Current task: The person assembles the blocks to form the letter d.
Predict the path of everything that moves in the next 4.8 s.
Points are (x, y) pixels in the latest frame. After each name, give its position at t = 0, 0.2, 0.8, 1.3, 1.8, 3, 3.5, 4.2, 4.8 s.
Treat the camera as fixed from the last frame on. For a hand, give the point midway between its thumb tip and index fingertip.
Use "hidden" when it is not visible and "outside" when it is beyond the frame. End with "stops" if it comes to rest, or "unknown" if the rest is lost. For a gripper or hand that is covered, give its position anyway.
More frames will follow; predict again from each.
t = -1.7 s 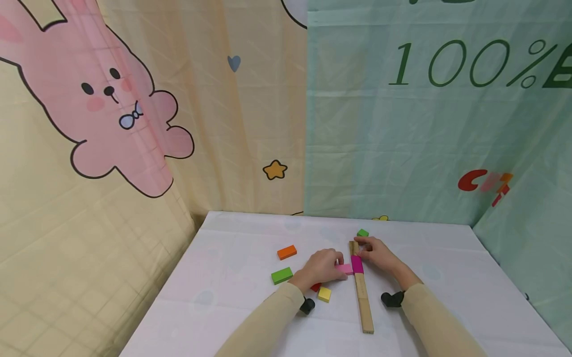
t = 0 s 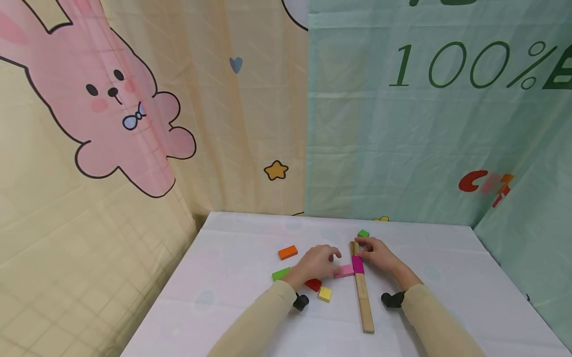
left hand: (341, 267) (336, 263) (323, 269) (321, 275) (321, 275) (324, 275) (328, 277) stops
right hand: (355, 248) (356, 248) (358, 248) (364, 258) (365, 266) stops

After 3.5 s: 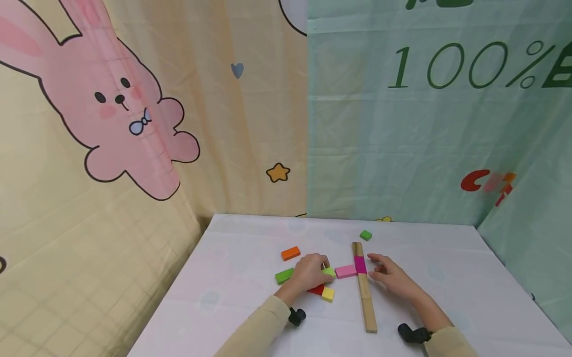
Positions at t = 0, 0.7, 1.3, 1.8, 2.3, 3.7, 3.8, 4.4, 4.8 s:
left hand: (330, 277) (332, 278) (332, 279) (332, 278) (333, 276) (317, 286) (317, 288) stops

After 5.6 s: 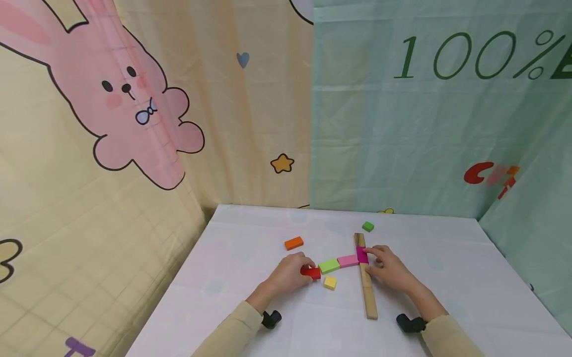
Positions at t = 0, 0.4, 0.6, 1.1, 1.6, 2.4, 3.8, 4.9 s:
left hand: (312, 277) (311, 275) (311, 275) (311, 276) (313, 276) (315, 274) (312, 269) (288, 258)
right hand: (364, 261) (364, 265) (364, 269) (362, 272) stops

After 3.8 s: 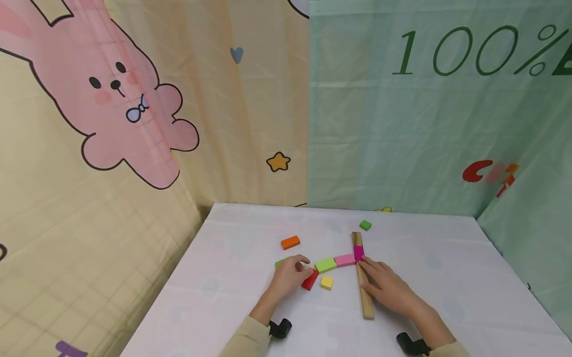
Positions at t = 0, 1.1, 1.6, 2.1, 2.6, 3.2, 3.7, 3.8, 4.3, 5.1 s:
long green block: (279, 264) (279, 264) (287, 263) (286, 263) (286, 265) (289, 264) (294, 264) (295, 264) (303, 268) (314, 281)
left hand: (309, 269) (285, 258) (285, 263) (286, 265) (286, 265) (287, 263) (292, 263) (293, 263) (301, 267) (313, 280)

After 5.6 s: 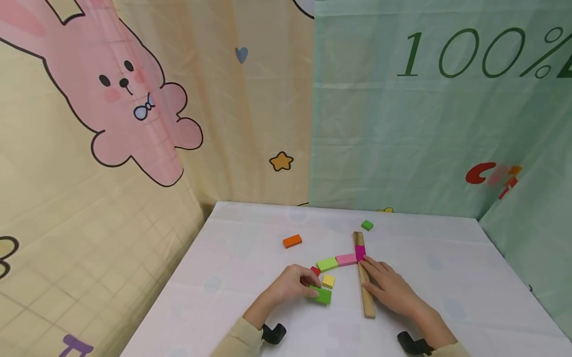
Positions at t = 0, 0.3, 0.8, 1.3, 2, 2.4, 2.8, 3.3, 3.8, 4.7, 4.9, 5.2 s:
left hand: (319, 293) (318, 299) (316, 299) (307, 297) (307, 296) (305, 294) (304, 293) (306, 294) (295, 271) (287, 239) (289, 240) (291, 243)

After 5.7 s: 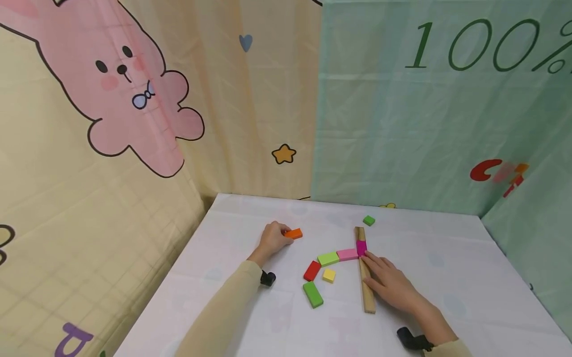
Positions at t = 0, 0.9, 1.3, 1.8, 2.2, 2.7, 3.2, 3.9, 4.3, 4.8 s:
orange block: (293, 234) (291, 233) (293, 233) (293, 234) (301, 238) (313, 248) (321, 258) (328, 272) (332, 285) (336, 298)
left hand: (290, 238) (288, 237) (290, 237) (290, 237) (298, 242) (312, 252) (319, 262) (327, 276) (330, 290) (333, 303)

